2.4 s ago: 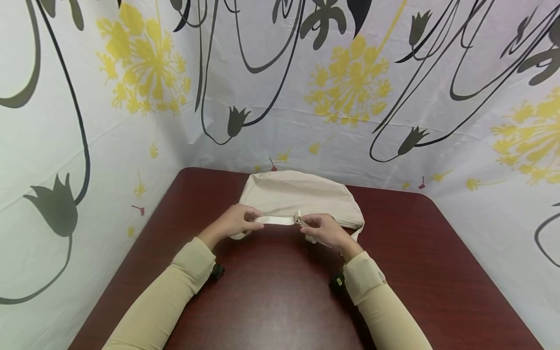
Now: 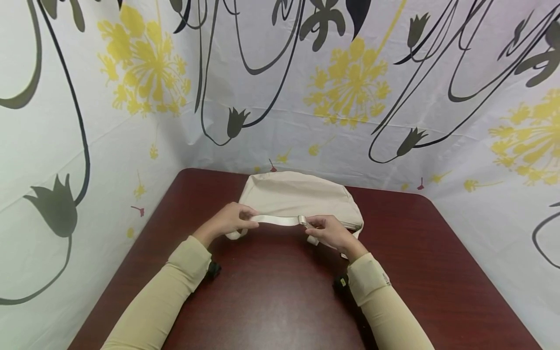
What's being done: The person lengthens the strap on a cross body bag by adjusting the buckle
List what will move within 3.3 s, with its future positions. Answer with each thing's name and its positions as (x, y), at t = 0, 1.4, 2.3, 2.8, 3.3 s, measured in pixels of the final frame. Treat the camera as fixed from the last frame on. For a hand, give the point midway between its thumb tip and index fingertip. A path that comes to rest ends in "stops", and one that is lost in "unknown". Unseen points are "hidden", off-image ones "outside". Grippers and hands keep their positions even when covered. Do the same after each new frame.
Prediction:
cream crossbody bag strap with buckle: (301, 221) (300, 240) (308, 248) (310, 260) (316, 267)
left hand: (264, 222) (245, 237) (241, 235) (246, 228) (246, 231)
right hand: (309, 227) (344, 257) (383, 251) (380, 253) (381, 261)

